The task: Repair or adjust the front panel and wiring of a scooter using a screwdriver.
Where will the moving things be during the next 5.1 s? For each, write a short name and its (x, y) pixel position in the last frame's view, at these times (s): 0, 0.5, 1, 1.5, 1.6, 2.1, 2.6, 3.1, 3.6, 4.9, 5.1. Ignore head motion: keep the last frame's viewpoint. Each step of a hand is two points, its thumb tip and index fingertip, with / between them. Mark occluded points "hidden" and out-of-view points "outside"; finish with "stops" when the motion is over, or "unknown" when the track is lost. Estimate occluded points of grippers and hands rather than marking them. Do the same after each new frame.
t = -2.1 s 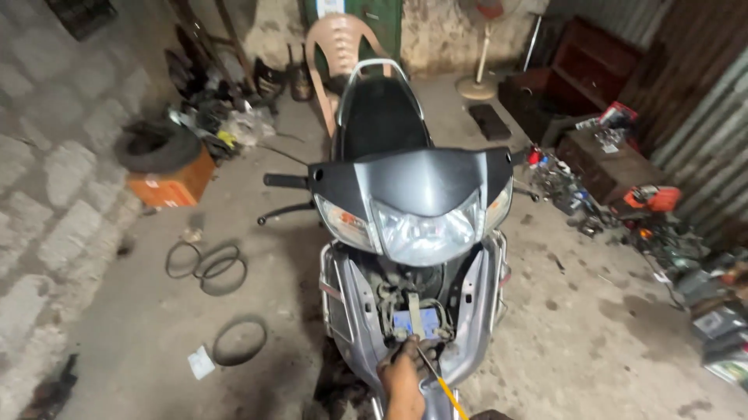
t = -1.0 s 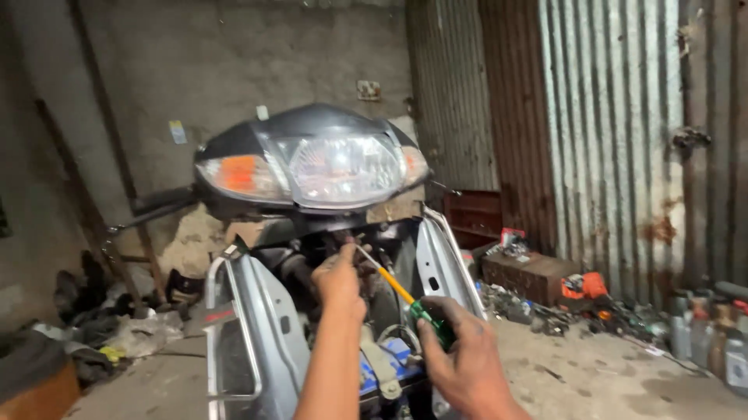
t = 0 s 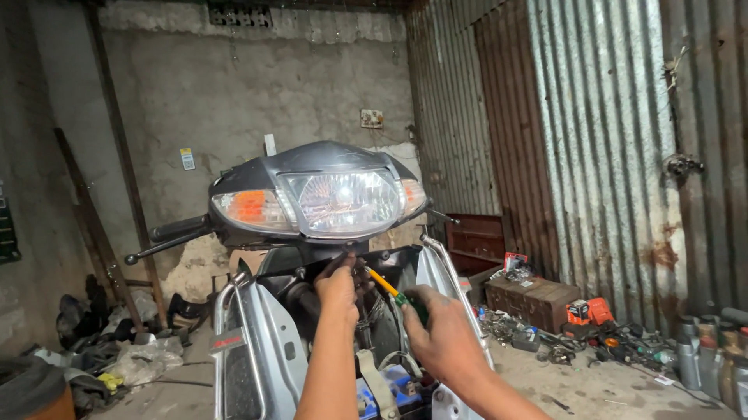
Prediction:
screwdriver with green handle and yellow shaft: (388, 287) (377, 266) (375, 271) (374, 268) (376, 274) (380, 278) (377, 276) (376, 276) (376, 282) (372, 269) (370, 267)
left hand: (352, 255)/(355, 254) (355, 262)/(360, 258) (362, 255)/(371, 256) stops
right hand: (405, 306)/(409, 295) (396, 294)/(393, 279) (389, 304)/(389, 276) (397, 286)/(422, 297) (395, 300)/(411, 292) (396, 314)/(422, 304) (395, 310)/(422, 303) (392, 310)/(410, 297) (393, 320)/(397, 275) (398, 319)/(394, 306) (386, 309)/(385, 303)

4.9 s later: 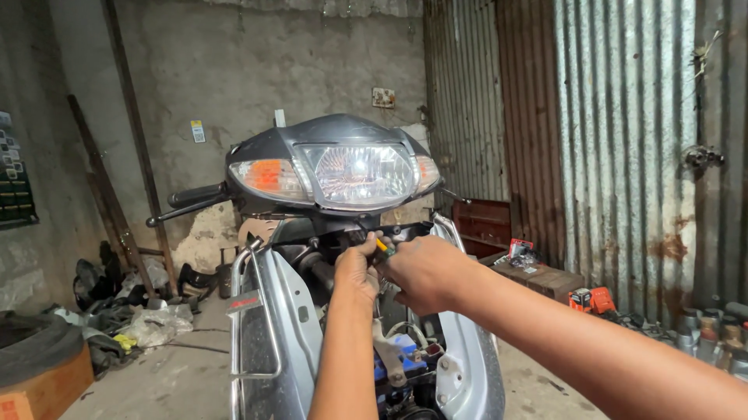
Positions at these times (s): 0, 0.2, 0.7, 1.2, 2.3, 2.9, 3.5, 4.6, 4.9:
screwdriver with green handle and yellow shaft: (383, 246) (382, 243) (378, 242) (381, 249) (379, 238) (382, 243) (378, 239) (388, 288) (391, 285)
left hand: (373, 234)/(379, 234) (373, 230)/(377, 233) (368, 229)/(377, 232) (368, 238)/(379, 231) (371, 226)/(378, 228) (373, 230)/(378, 231) (369, 230)/(377, 229) (379, 270)/(386, 267) (386, 258)/(378, 254)
right hand: (408, 297)/(405, 284) (396, 286)/(396, 281) (409, 286)/(397, 282) (412, 283)/(421, 288) (377, 267)/(383, 271) (413, 283)/(415, 281) (409, 280)/(401, 277) outside outside

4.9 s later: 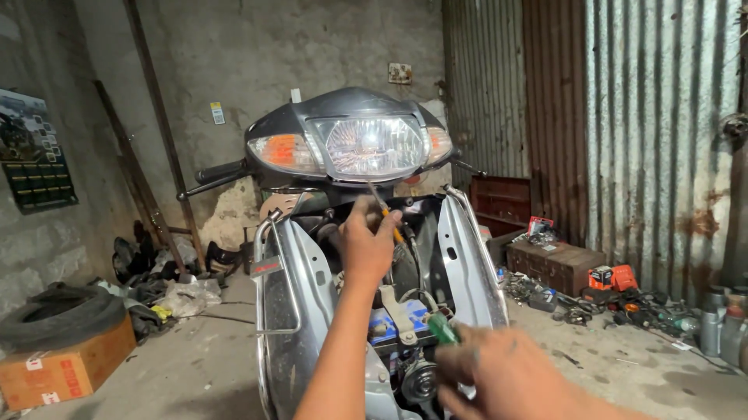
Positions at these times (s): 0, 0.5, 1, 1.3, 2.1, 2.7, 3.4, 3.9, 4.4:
screwdriver with green handle and yellow shaft: (397, 234) (425, 217) (428, 219) (419, 235) (424, 236) (417, 237) (443, 237) (424, 232) (406, 227)
left hand: (394, 213)/(386, 210) (412, 217)/(410, 202) (389, 209)/(397, 198) (389, 224)/(401, 214) (389, 235)/(409, 219) (408, 242)/(431, 225) (413, 341)/(394, 320) (394, 342)/(383, 329) (381, 241)/(379, 216)
right hand: (450, 389)/(457, 382) (441, 262)/(436, 260) (459, 262)/(453, 260) (461, 288)/(452, 283) (469, 282)/(464, 287) (445, 277)/(439, 280) (467, 258)/(456, 268) (447, 260)/(437, 272) (425, 257)/(411, 240)

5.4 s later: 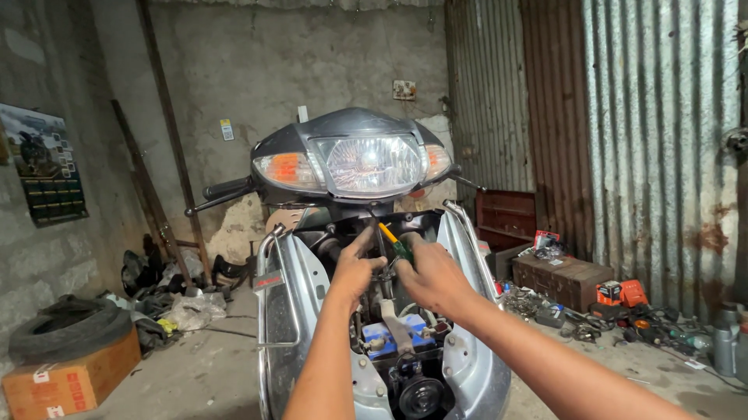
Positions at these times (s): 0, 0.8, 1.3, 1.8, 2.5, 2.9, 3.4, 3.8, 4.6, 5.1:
screwdriver with green handle and yellow shaft: (390, 237) (388, 232) (390, 232) (389, 236) (390, 241) (386, 293) (346, 292) hidden hidden hidden
left hand: (384, 262)/(374, 225) (385, 266)/(375, 224) (385, 267)/(374, 223) (379, 271)/(373, 225) (375, 258)/(369, 229) (369, 243)/(375, 248) (344, 219)/(348, 220) (304, 242)/(280, 243) (278, 262)/(273, 254) (283, 264)/(272, 261)
right hand: (400, 260)/(404, 241) (402, 256)/(392, 238) (406, 254)/(393, 237) (384, 273)/(405, 278) (393, 280)/(404, 288) (420, 310)/(416, 278) (483, 281)/(484, 245) (482, 282)/(482, 246) (477, 278)/(477, 250) (483, 287)/(483, 274)

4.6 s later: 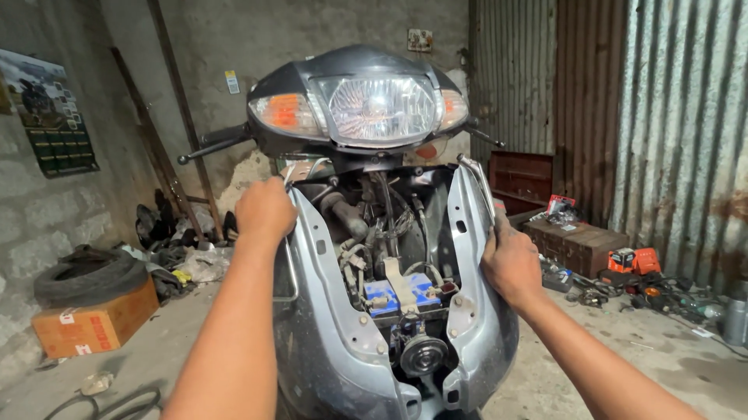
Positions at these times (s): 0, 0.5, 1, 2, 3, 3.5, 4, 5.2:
screwdriver with green handle and yellow shaft: hidden hidden (254, 194) (520, 49) (530, 111) (475, 137) (426, 142) (367, 160)
left hand: (283, 204)/(279, 196) (288, 207)/(277, 204) (286, 173)/(281, 158) (492, 7)/(507, 32) (407, 62)/(393, 69) (429, 83)/(414, 86) (421, 85)/(410, 91) (365, 203)/(366, 207)
right hand: (493, 232)/(496, 203) (498, 242)/(500, 229) (481, 208)/(480, 217) (514, 72)/(526, 90) (532, 110)/(554, 120) (477, 137)/(490, 143) (435, 141)/(432, 146) (375, 157)/(371, 164)

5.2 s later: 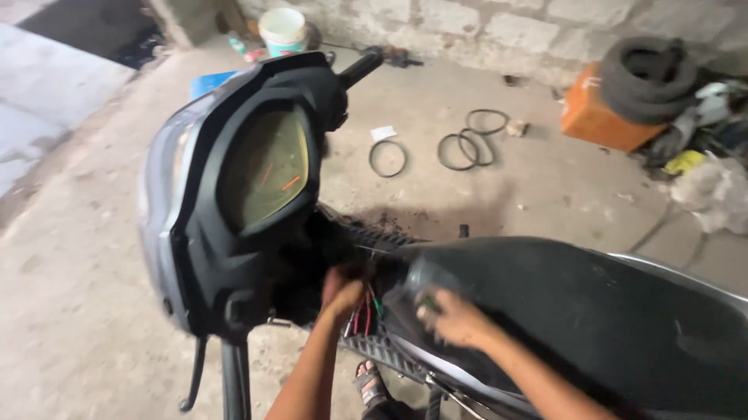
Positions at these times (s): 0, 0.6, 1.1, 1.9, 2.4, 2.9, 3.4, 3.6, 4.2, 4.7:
screwdriver with green handle and yellow shaft: (425, 301) (413, 381) (433, 337) (474, 293) (443, 242) (409, 239) (409, 244) (409, 243) (413, 226) (473, 189)
left hand: (362, 275)/(365, 280) (405, 398)/(399, 388) (429, 360)/(420, 349) (447, 302)/(454, 300) (428, 252)/(431, 241) (359, 278)/(352, 269) (380, 313)/(377, 316) (380, 310)/(375, 308) (383, 279)/(374, 279) (395, 148)/(393, 139)
right hand: (418, 315)/(418, 308) (440, 383)/(432, 376) (476, 332)/(448, 314) (501, 298)/(497, 285) (446, 241)/(452, 253) (427, 243)/(425, 236) (424, 250)/(421, 245) (425, 249)/(422, 246) (424, 234)/(426, 229) (485, 202)/(489, 194)

